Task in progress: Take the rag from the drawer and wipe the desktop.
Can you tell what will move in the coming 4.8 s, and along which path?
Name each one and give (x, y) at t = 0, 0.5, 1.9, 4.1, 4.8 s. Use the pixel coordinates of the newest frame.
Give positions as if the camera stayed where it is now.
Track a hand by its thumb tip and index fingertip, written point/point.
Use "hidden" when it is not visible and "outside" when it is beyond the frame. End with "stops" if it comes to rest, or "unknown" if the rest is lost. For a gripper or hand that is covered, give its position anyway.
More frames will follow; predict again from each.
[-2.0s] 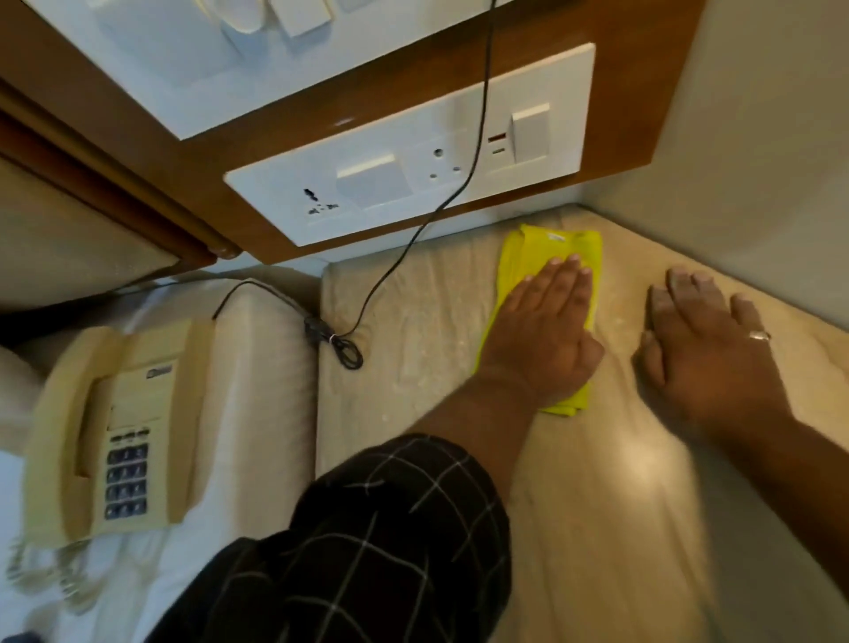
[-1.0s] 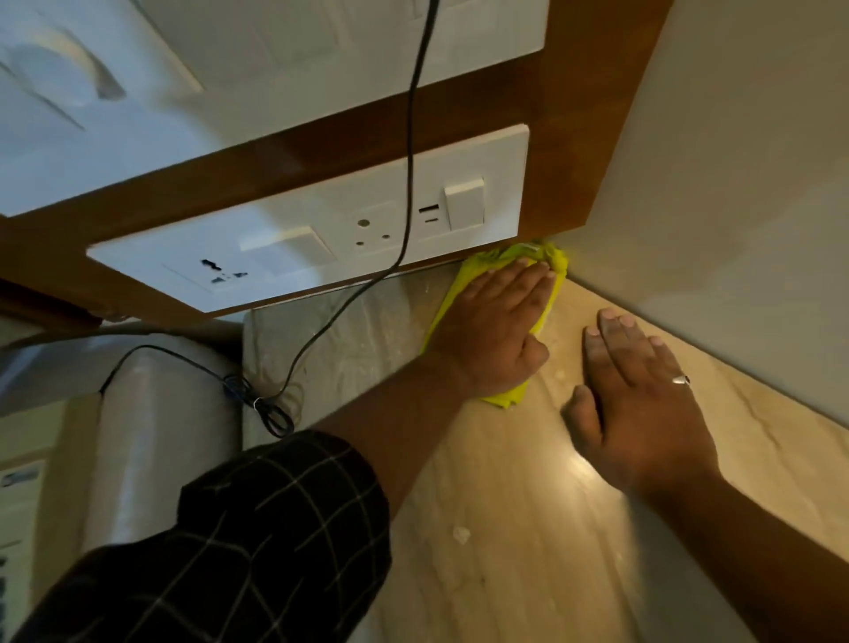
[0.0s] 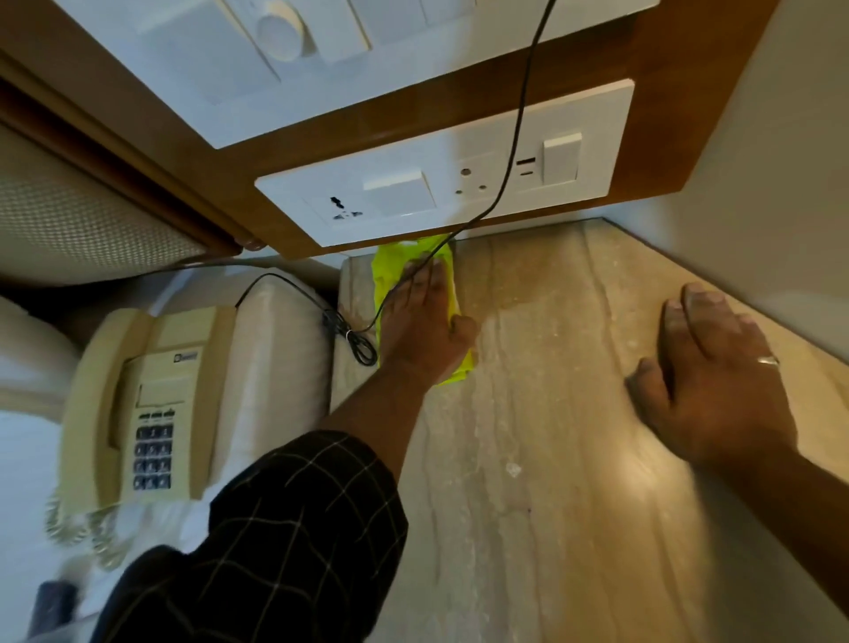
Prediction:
yellow rag: (422, 308) (392, 307) (458, 513) (358, 434) (349, 558)
left hand: (462, 317)/(435, 261) (430, 304)/(389, 261) (499, 581)/(499, 472) (384, 450)/(372, 383) (384, 596)/(371, 498)
right hand: (645, 360)/(679, 310) (641, 360)/(674, 306) (550, 363)/(575, 309) stops

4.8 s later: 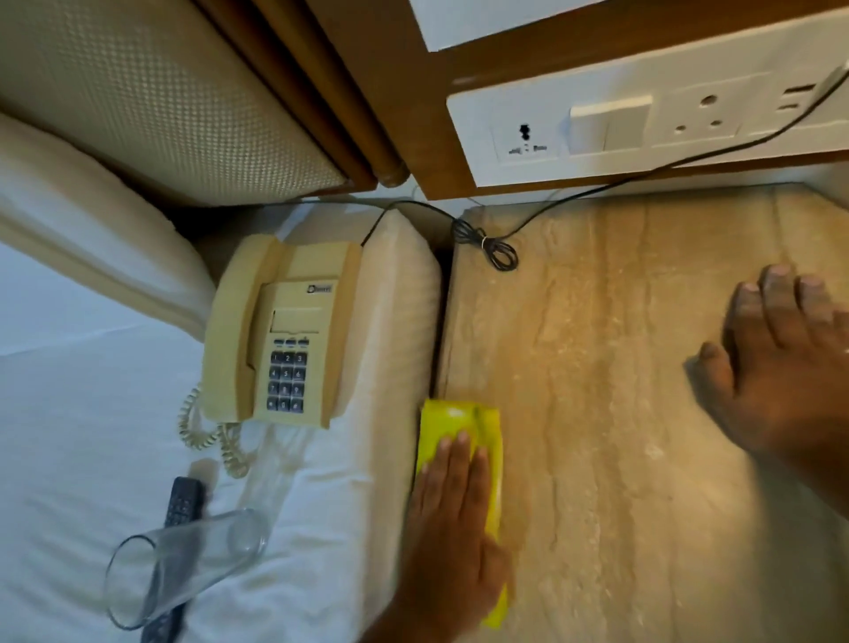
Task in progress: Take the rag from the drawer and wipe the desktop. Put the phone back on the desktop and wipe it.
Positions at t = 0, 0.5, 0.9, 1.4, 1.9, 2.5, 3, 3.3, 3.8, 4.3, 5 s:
yellow rag: (459, 506) (499, 424) (739, 555) (689, 495) (749, 574) (684, 634) outside outside outside hidden hidden
left hand: (494, 549)/(482, 454) (539, 457)/(514, 381) outside/(824, 544) (771, 604)/(722, 471) outside/(793, 550) (645, 634)/(600, 580) (662, 642)/outside outside outside outside (245, 333)/(240, 344)
right hand: (707, 346)/(755, 290) (710, 345)/(746, 286) (834, 356)/(824, 312) (844, 357)/(825, 313) (847, 362)/(825, 317) (711, 606)/(750, 602) outside outside outside (370, 578)/(414, 520) (316, 349)/(349, 347)

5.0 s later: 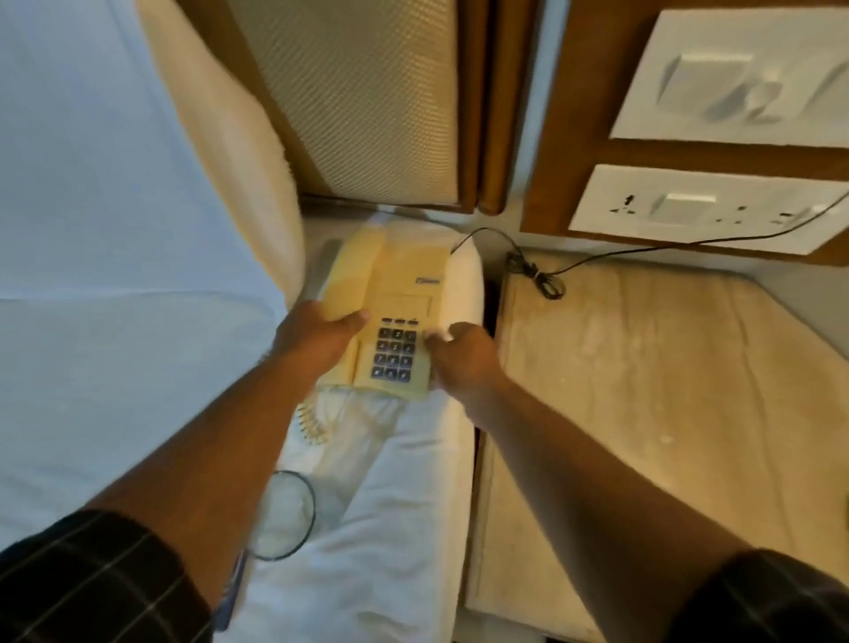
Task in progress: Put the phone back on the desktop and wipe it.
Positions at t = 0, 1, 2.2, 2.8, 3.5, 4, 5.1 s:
yellow rag: hidden outside (802, 435) (714, 380) (719, 394) (659, 357) (662, 354)
beige corded telephone: (387, 312) (631, 388) (645, 388) (635, 389) (631, 389) (638, 376) (638, 376)
left hand: (367, 306)/(339, 318) (642, 393)/(598, 375) (644, 358)/(629, 312) (635, 361)/(625, 316) (633, 360)/(622, 317) (628, 440)/(578, 367) (614, 478)/(561, 376)
right hand: (433, 329)/(445, 334) (708, 415)/(693, 419) (776, 445)/(780, 393) (660, 382)/(661, 352) (658, 405)/(667, 368) (606, 358)/(598, 317) (605, 360)/(597, 327)

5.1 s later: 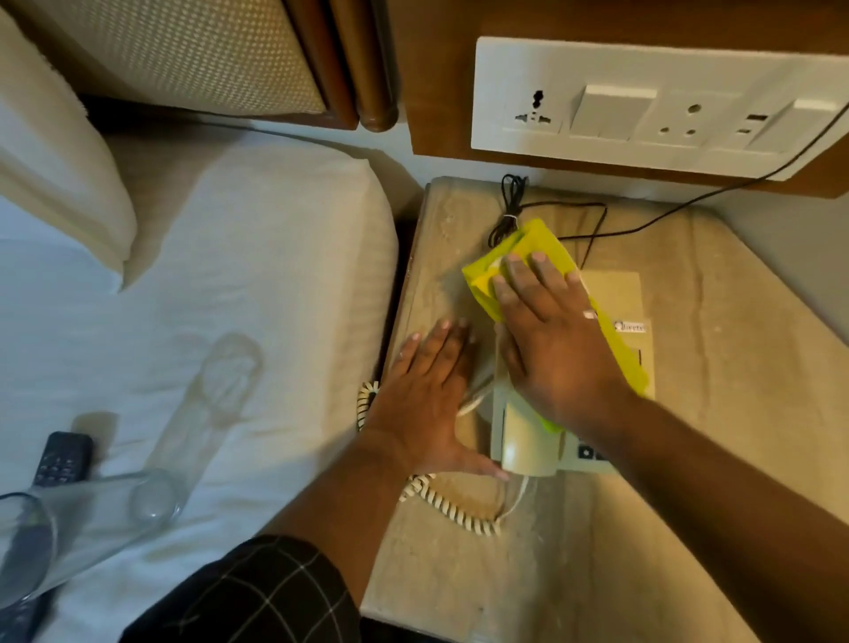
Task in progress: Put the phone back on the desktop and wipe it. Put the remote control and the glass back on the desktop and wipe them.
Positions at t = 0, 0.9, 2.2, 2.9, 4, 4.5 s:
yellow rag: (554, 325) (553, 392) (802, 559) stops
black remote control: (40, 533) (40, 533) (40, 533) (54, 515) (612, 554) (624, 529)
clear drinking glass: (82, 524) (82, 524) (82, 524) (74, 516) (807, 470) (788, 440)
left hand: (506, 468)/(468, 341) (490, 424)/(477, 343) outside/(427, 585) (71, 572)/(18, 541) (642, 608)/(581, 570) (676, 577)/(588, 538)
right hand: (502, 327)/(502, 282) (515, 421)/(501, 363) (539, 561)/(573, 472) (29, 586)/(81, 463) (752, 483)/(848, 452) (746, 467)/(829, 412)

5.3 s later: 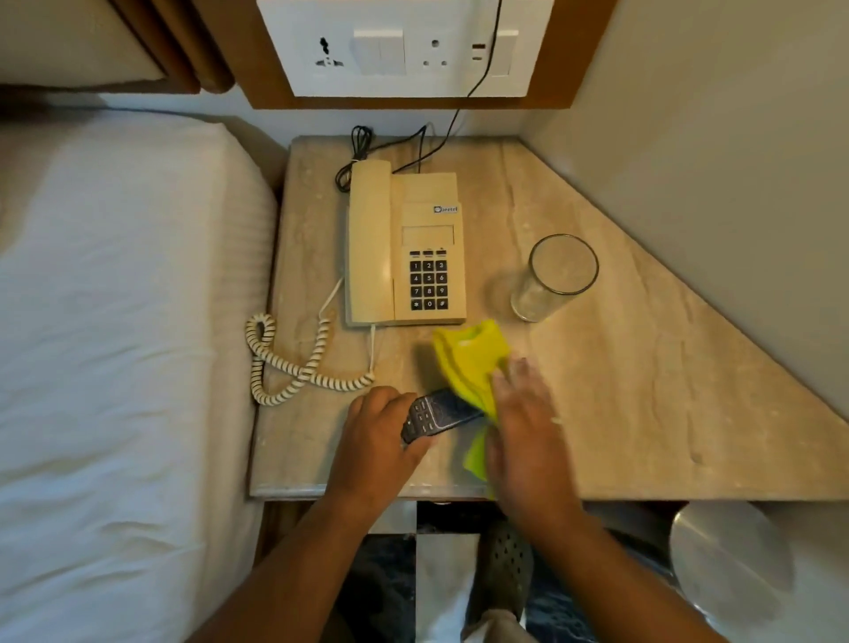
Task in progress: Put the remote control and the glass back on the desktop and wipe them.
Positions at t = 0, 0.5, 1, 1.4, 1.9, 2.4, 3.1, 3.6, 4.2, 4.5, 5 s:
yellow rag: (480, 391) (528, 388) (521, 377) (513, 386) (488, 404) (471, 405) (634, 330) (603, 265) (670, 293) (640, 306) (595, 336)
clear drinking glass: (552, 278) (552, 278) (552, 278) (552, 278) (552, 278) (552, 278) (556, 281) (563, 308) (636, 281) (629, 299) (584, 310)
left hand: (429, 443)/(413, 403) (429, 443)/(410, 398) (463, 461)/(424, 445) (421, 401)/(434, 356) (419, 425)/(412, 374) (422, 425)/(412, 387) (607, 300)/(577, 213) (590, 269)/(587, 285) (624, 235)/(605, 268) (659, 337)/(642, 266) (617, 330)/(592, 267)
right hand: (489, 425)/(493, 373) (528, 416)/(533, 368) (525, 407)/(537, 361) (519, 408)/(531, 363) (495, 444)/(488, 396) (473, 452)/(462, 403) (655, 341)/(642, 313) (634, 259)/(610, 262) (760, 232)/(665, 224) (707, 245)/(615, 242) (643, 270)/(583, 291)

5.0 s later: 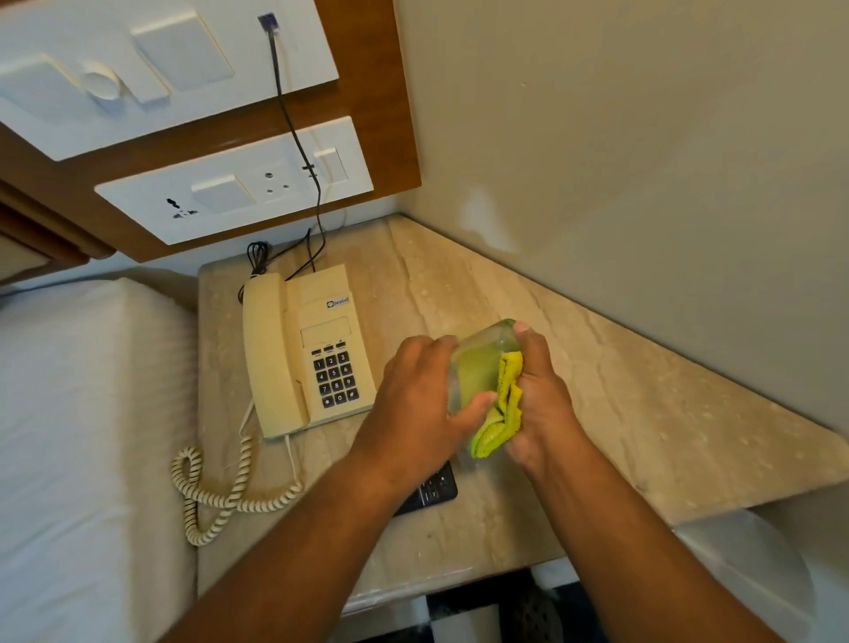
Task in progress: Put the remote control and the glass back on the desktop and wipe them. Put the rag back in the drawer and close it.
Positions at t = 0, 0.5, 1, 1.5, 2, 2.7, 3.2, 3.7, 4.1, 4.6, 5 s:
yellow rag: (496, 391) (535, 322) (523, 391) (520, 392) (520, 392) (520, 392) (520, 392) (520, 392) (514, 391) (581, 408) (575, 402)
clear drinking glass: (478, 369) (421, 345) (433, 344) (426, 351) stops
wooden drawer: hidden hidden hidden hidden (402, 590) (408, 585) outside outside stops
left hand: (492, 393)/(458, 334) (443, 357)/(421, 286) (465, 360)/(424, 285) (408, 638)/(395, 591) outside/(358, 606) outside/(317, 571) outside/(316, 572) outside/(330, 564) (478, 490)/(455, 442) (578, 448)/(571, 455) (514, 381)/(495, 375)
right hand: (510, 323)/(474, 350) (521, 371)/(530, 339) (457, 403)/(514, 357) (472, 614)/(478, 552) outside/(407, 591) outside/(405, 603) outside outside/(488, 584) (561, 432)/(591, 421) (633, 390)/(651, 394) (648, 392)/(663, 398)

